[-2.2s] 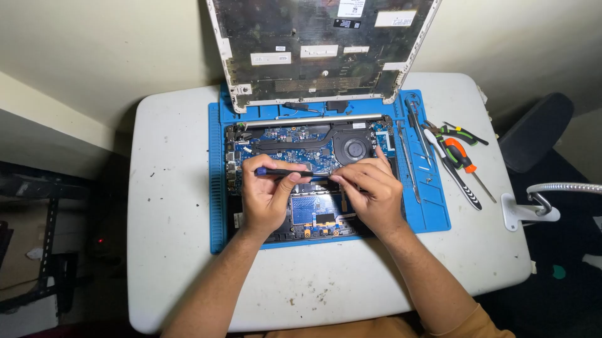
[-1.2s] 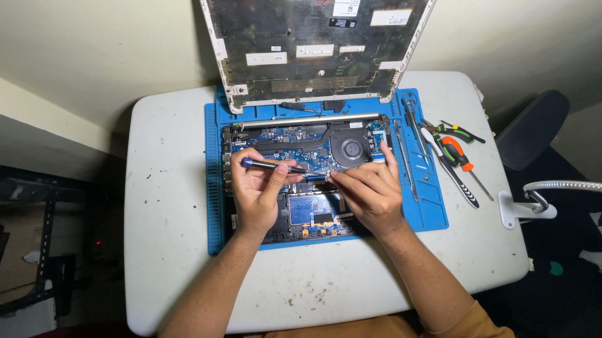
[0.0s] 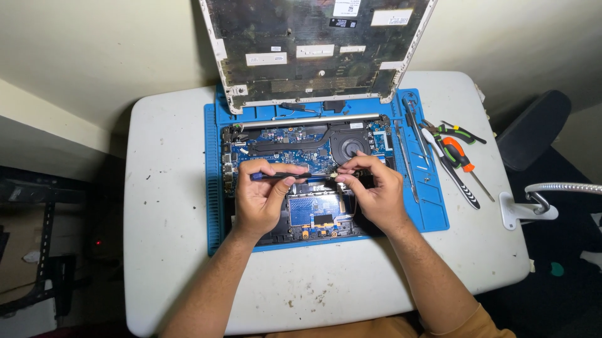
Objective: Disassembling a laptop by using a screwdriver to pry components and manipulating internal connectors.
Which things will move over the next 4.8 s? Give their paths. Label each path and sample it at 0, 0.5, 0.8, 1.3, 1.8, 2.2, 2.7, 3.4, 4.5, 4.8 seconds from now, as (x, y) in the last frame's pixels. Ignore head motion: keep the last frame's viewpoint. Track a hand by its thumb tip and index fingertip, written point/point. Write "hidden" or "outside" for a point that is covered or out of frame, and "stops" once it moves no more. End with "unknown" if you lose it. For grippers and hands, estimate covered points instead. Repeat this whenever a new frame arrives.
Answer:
black precision screwdriver with blue cap: (303, 176) (297, 172) (298, 171) (299, 175) (297, 173) (272, 167) (252, 155) (312, 149) (234, 154) (231, 155)
left hand: (290, 176)/(273, 174) (284, 169)/(264, 165) (283, 167)/(264, 162) (288, 170)/(268, 165) (282, 166)/(263, 160) (262, 163)/(241, 152) (240, 148)/(221, 129) (306, 140)/(304, 117) (223, 144)/(210, 120) (229, 150)/(208, 125)
right hand: (337, 175)/(345, 167) (336, 173)/(354, 182) (336, 176)/(355, 174) (333, 180)/(337, 181) (331, 184)/(334, 180) (351, 167)/(351, 165) (356, 171)/(356, 163) (356, 181)/(359, 173) (379, 166)/(380, 158) (373, 167)/(371, 162)

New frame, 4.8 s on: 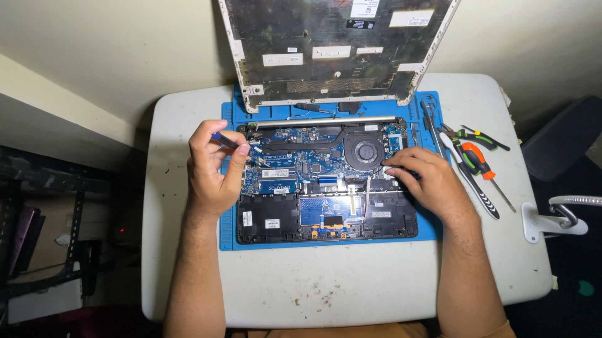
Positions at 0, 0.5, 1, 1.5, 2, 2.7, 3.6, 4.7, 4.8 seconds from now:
black precision screwdriver with blue cap: (245, 152) (251, 168) (269, 172) (282, 179) (289, 181) hidden hidden hidden hidden
left hand: (242, 147)/(224, 123) (248, 164)/(234, 141) (267, 170)/(263, 150) (282, 178)/(285, 165) (291, 183)/(299, 166) (311, 182)/(311, 161) (314, 184)/(303, 153) (307, 179)/(303, 154) (300, 184)/(304, 152)
right hand: (387, 170)/(385, 165) (383, 172)/(385, 167) (383, 173)/(384, 167) (385, 170)/(386, 165) (379, 168)/(380, 165) (379, 168)/(380, 165) (380, 169)/(380, 165) (375, 169)/(379, 165) (374, 168)/(379, 167)

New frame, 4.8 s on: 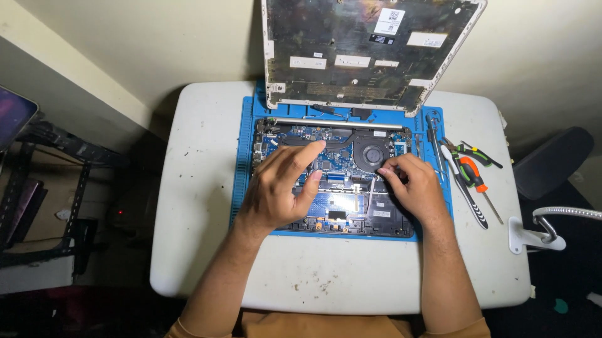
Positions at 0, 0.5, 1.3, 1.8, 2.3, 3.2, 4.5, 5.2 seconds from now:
black precision screwdriver with blue cap: hidden hidden hidden (311, 164) (292, 149) (300, 158) (316, 169) (315, 170)
left hand: (319, 172)/(327, 144) (316, 168)/(320, 147) (324, 173)/(325, 148) (320, 169)/(316, 143) (262, 136)/(243, 127) (276, 142)/(263, 144) (304, 154)/(290, 152) (302, 153)/(288, 152)
right hand: (380, 170)/(385, 170) (378, 171)/(383, 170) (378, 170)/(384, 170) (376, 171)/(380, 168) (356, 176)/(359, 163) (370, 166)/(367, 165) (348, 181)/(343, 172) (347, 182)/(346, 170)

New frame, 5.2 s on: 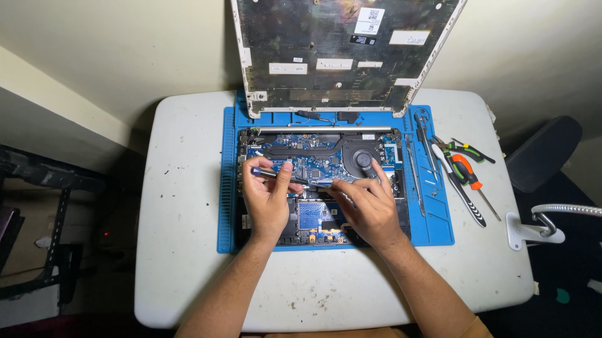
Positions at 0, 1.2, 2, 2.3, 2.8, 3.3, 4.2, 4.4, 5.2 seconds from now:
black precision screwdriver with blue cap: (301, 181) (264, 168) (280, 174) (281, 173) (282, 173) (283, 174) (279, 173) (283, 173) (334, 153)
left hand: (286, 165)/(272, 164) (233, 155)/(224, 156) (251, 157)/(241, 157) (252, 156)/(244, 157) (255, 157)/(246, 157) (256, 157)/(247, 157) (251, 157)/(242, 156) (258, 158)/(244, 155) (334, 141)/(329, 123)
right hand: (336, 191)/(334, 179) (386, 166)/(386, 161) (365, 186)/(370, 181) (367, 183)/(368, 184) (367, 176)/(370, 180) (370, 176)/(366, 179) (362, 176)/(367, 174) (374, 180)/(377, 174) (374, 190)/(380, 170)

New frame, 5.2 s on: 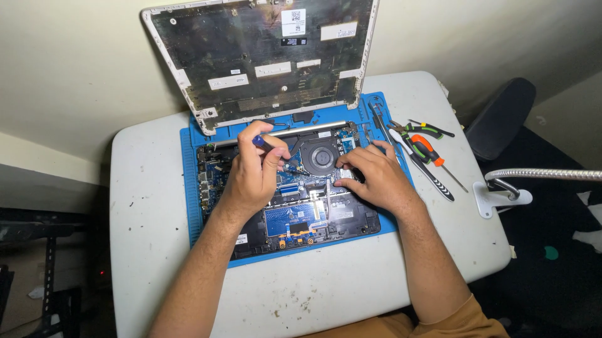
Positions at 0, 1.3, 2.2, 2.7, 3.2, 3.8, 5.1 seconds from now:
black precision screwdriver with blue cap: (280, 158) (311, 150) (283, 134) (263, 161) (267, 162) (300, 148) (312, 146)
left hand: (277, 146)/(270, 130) (315, 148)/(328, 128) (320, 157)/(323, 148) (243, 164)/(245, 152) (245, 160)/(245, 154) (307, 144)/(306, 136) (318, 147)/(321, 139)
right hand: (338, 185)/(339, 165) (338, 183)/(340, 163) (305, 165)/(312, 153) (324, 157)/(331, 153) (323, 164)/(326, 158) (312, 173)/(311, 170) (319, 165)/(313, 162)

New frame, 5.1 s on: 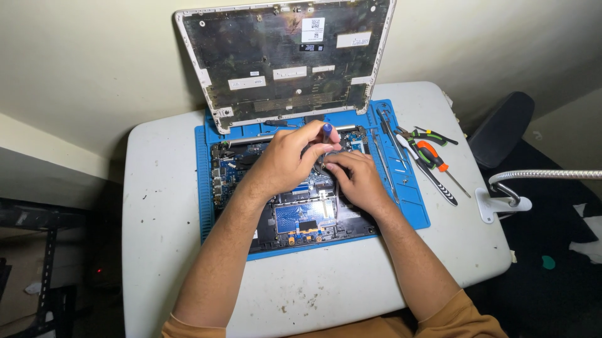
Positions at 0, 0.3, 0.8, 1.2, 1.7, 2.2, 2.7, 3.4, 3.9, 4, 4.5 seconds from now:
black precision screwdriver with blue cap: (325, 146) (330, 144) (332, 143) (333, 144) (331, 143) (300, 143) (268, 152) (282, 159) (288, 161) stops
left hand: (333, 145)/(336, 138) (342, 147)/(326, 142) (341, 141)/(343, 125) (334, 152)/(345, 126) (331, 150)/(341, 124) (319, 137)/(322, 121) (223, 145)/(205, 139) (248, 152)/(228, 137) (261, 156)/(246, 141) (259, 157)/(247, 142) (263, 157)/(254, 146)
right hand: (329, 165)/(323, 162) (322, 157)/(330, 145) (321, 156)/(338, 146) (329, 164)/(338, 122) (333, 154)/(349, 112) (350, 155)/(344, 132) (327, 163)/(328, 150) (322, 165)/(321, 166) (319, 166)/(318, 167) (324, 162)/(322, 163) (322, 166)/(321, 167)

